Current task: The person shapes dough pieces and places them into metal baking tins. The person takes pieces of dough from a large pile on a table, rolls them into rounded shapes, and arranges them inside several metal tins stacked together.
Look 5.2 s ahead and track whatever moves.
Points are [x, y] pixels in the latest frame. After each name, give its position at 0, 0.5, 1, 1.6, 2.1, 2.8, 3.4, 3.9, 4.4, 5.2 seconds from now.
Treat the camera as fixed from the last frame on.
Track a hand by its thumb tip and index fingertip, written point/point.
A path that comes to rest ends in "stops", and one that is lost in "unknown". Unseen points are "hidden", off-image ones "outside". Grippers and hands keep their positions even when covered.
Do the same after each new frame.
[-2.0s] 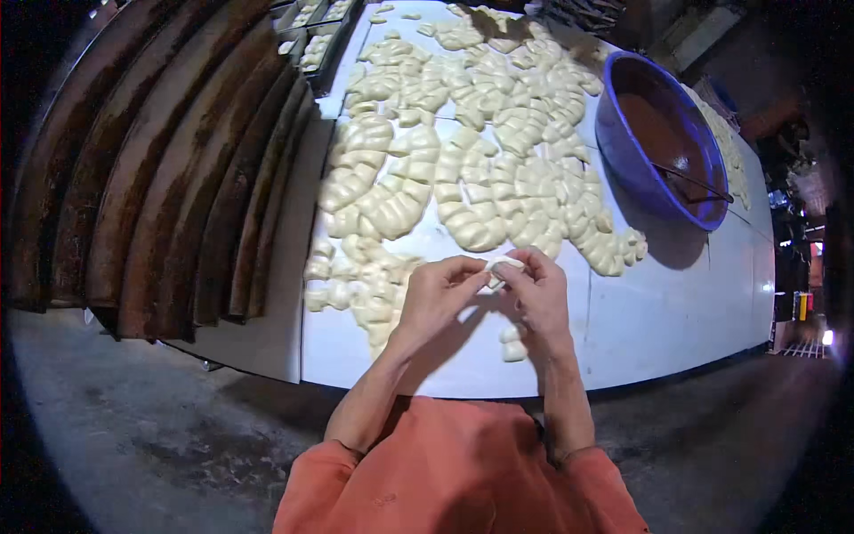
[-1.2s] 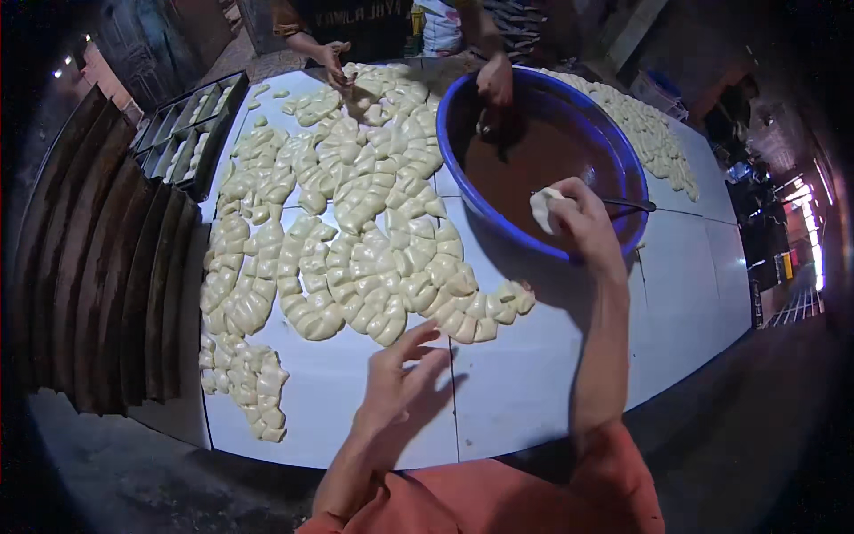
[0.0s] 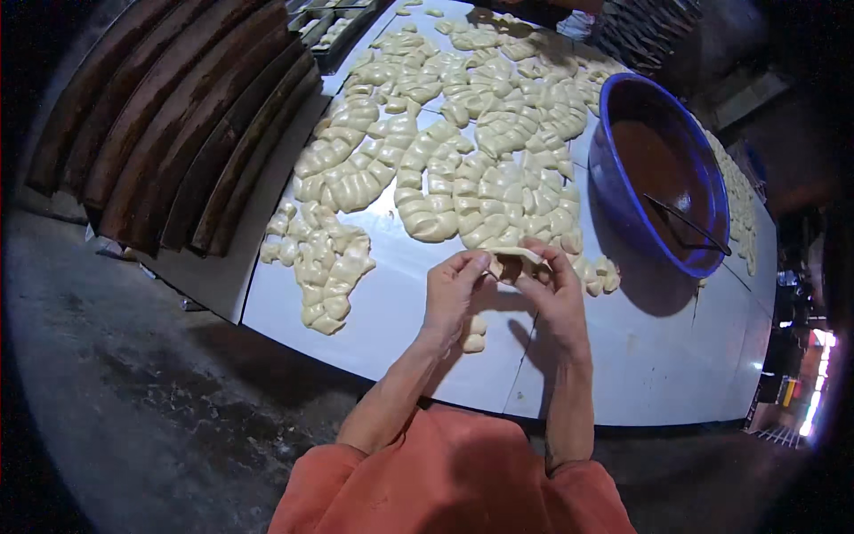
pale dough piece: [514, 262] [498, 275] [508, 277] [506, 299] [506, 327] [504, 338] [488, 350] stops
pale dough piece: hidden hidden hidden hidden hidden hidden hidden [335, 316] [344, 302] [380, 294]
left hand: [486, 257]/[496, 257] [494, 251]/[496, 244] [500, 272]/[501, 258] [503, 284]/[507, 288] [498, 324]/[499, 319] [488, 342]/[477, 303] [470, 356]/[482, 325] [322, 325]/[315, 313] [320, 319]/[313, 302] [370, 312]/[365, 283]
right hand: [519, 277]/[521, 254] [504, 269]/[501, 257] [511, 278]/[521, 267] [515, 280]/[515, 287] [505, 342]/[513, 318] [512, 346]/[512, 331] [494, 363]/[499, 342] [346, 320]/[356, 304] [367, 275]/[370, 268] [371, 300]/[375, 288]

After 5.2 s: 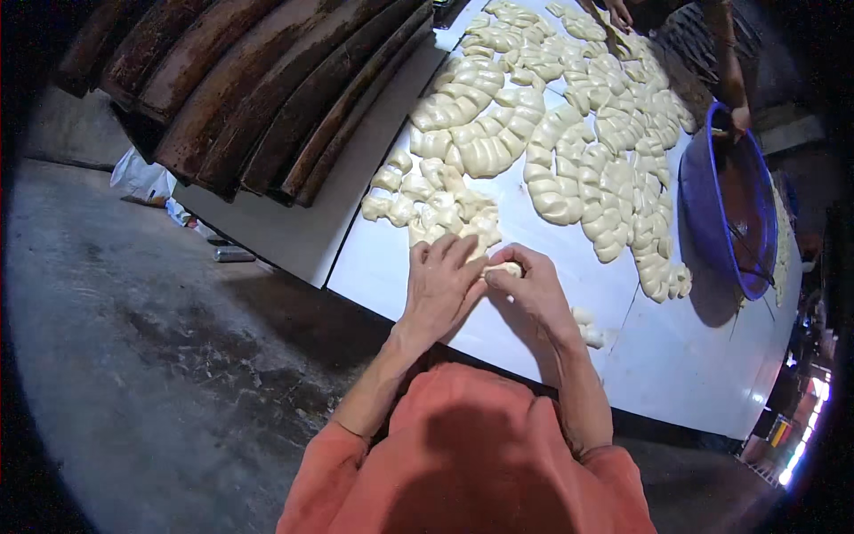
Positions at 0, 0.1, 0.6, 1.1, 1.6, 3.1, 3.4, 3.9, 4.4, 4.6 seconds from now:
pale dough piece: [503, 271] [512, 277] [623, 279] [622, 294] [692, 296] [638, 260] [626, 267] [628, 288] [600, 321] [600, 323]
left hand: [483, 288]/[485, 257] [480, 289]/[483, 269] [495, 315]/[490, 254] [615, 297]/[608, 283] [695, 320]/[682, 256] [629, 258]/[625, 247] [629, 243]/[623, 245] [623, 284]/[626, 279] [590, 329]/[599, 284] [570, 336]/[588, 311]
right hand: [491, 276]/[493, 263] [499, 286]/[498, 279] [629, 299]/[627, 258] [629, 288]/[630, 279] [713, 283]/[706, 277] [627, 270]/[639, 256] [623, 281]/[628, 261] [632, 274]/[635, 275] [603, 326]/[601, 313] [592, 344]/[599, 313]

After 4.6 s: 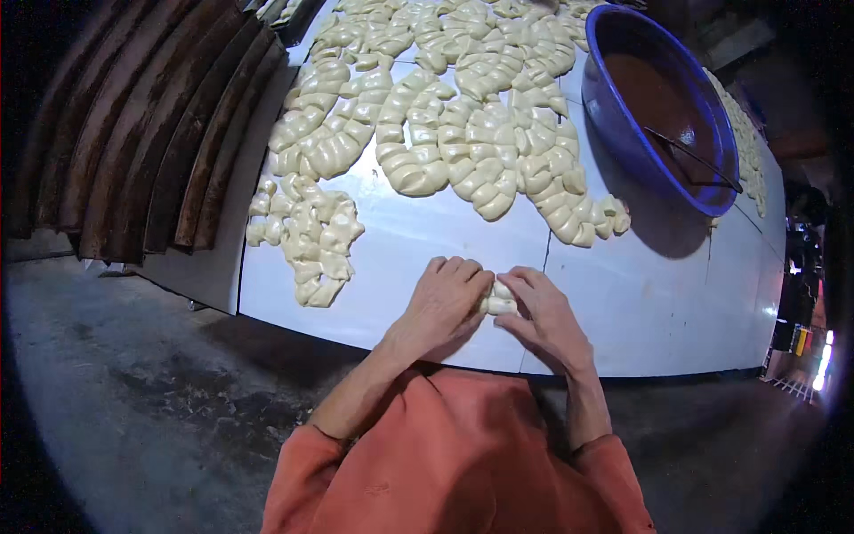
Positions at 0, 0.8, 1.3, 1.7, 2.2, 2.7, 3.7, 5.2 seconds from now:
pale dough piece: hidden [339, 210] [368, 218] [365, 221] [393, 239] [431, 240] [399, 204] [475, 238]
left hand: [479, 309]/[490, 278] [321, 287]/[312, 275] [351, 215]/[352, 210] [340, 208]/[347, 194] [356, 207]/[353, 203] [338, 181]/[346, 173] [382, 216]/[386, 203] [460, 257]/[457, 233]
right hand: [503, 314]/[503, 277] [352, 223]/[367, 195] [377, 229]/[388, 219] [371, 218]/[388, 195] [402, 246]/[415, 255] [436, 267]/[442, 265] [393, 212]/[394, 196] [481, 234]/[468, 223]

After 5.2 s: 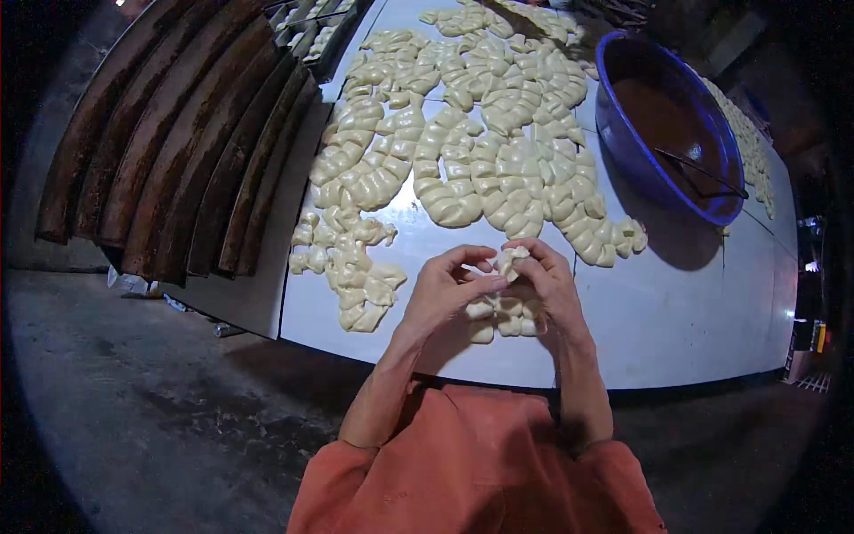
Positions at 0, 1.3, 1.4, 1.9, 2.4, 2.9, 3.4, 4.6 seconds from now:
pale dough piece: [511, 263] [470, 307] [487, 318] [515, 256] [567, 259] [687, 173] [667, 175] [538, 241]
left hand: [499, 281]/[493, 259] [454, 297]/[452, 292] [415, 275]/[416, 271] [395, 240]/[379, 204] [593, 284]/[580, 223] [594, 282]/[583, 241] [573, 283]/[568, 263] [532, 211]/[533, 209]
right hand: [516, 260]/[503, 250] [474, 305]/[472, 301] [487, 329]/[476, 322] [515, 257]/[512, 235] [574, 259]/[570, 237] [688, 167]/[685, 162] [662, 175]/[662, 177] [542, 231]/[537, 217]

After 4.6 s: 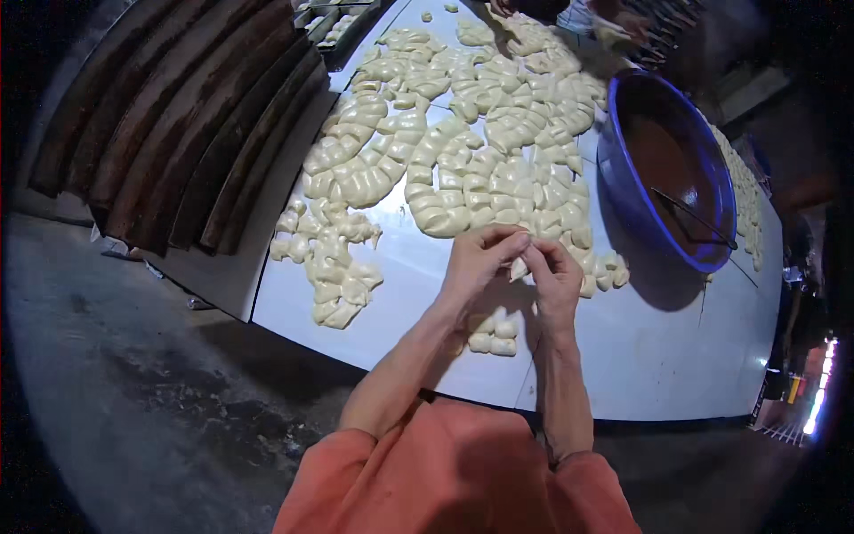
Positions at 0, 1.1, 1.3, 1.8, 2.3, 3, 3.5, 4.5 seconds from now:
pale dough piece: [520, 264] [541, 323] [537, 350] [525, 347] stops
pale dough piece: hidden hidden hidden hidden [354, 301] [387, 275] [455, 292] [529, 282]
left hand: [519, 234]/[520, 231] [518, 314]/[511, 285] [507, 360]/[521, 329] [500, 369]/[523, 316] [344, 304]/[333, 285] [382, 292]/[381, 265] [377, 288]/[378, 261] [562, 319]/[531, 225]
right hand: [526, 254]/[523, 240] [545, 330]/[549, 315] [545, 350]/[543, 339] [537, 338]/[541, 325] [365, 288]/[373, 265] [383, 279]/[387, 274] [483, 289]/[477, 271] [553, 266]/[546, 251]

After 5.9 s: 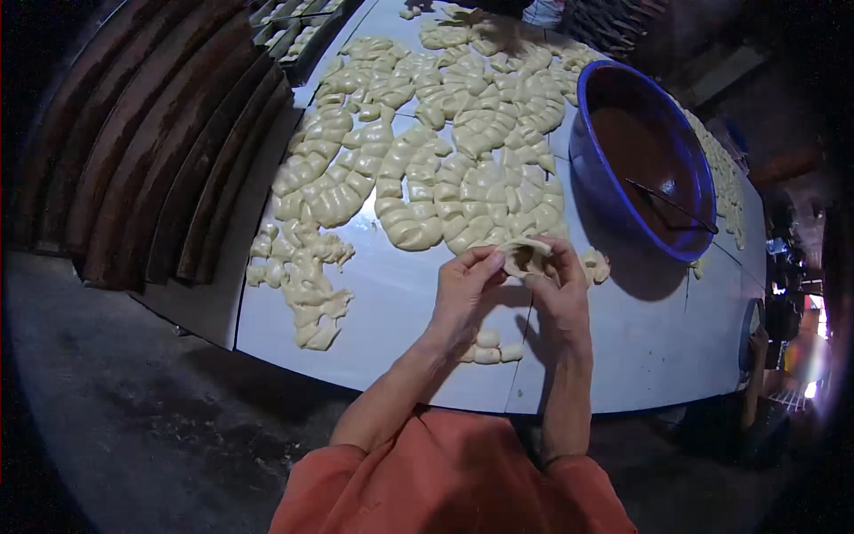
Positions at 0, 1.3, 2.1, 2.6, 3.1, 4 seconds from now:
pale dough piece: [488, 355] [488, 355] [473, 353] [463, 352] [467, 349] hidden
pale dough piece: [488, 339] [488, 339] [474, 336] [465, 333] [470, 331] hidden
pale dough piece: [511, 352] [511, 352] [511, 352] [486, 353] [487, 353] hidden
pale dough piece: [524, 258] [528, 292] [509, 339] [484, 336] [485, 336] hidden
cluster of shaped dough rolls: [468, 350] [468, 350] [468, 350] [440, 352] [450, 349] [334, 346]
left hand: [497, 255]/[502, 252] [522, 295]/[521, 280] [491, 366]/[509, 315] [452, 374]/[462, 316] [463, 358]/[464, 320] [363, 354]/[354, 312]
right hand: [529, 273]/[536, 239] [526, 275]/[530, 277] [504, 366]/[512, 328] [472, 370]/[481, 317] [473, 368]/[483, 321] [394, 341]/[389, 296]

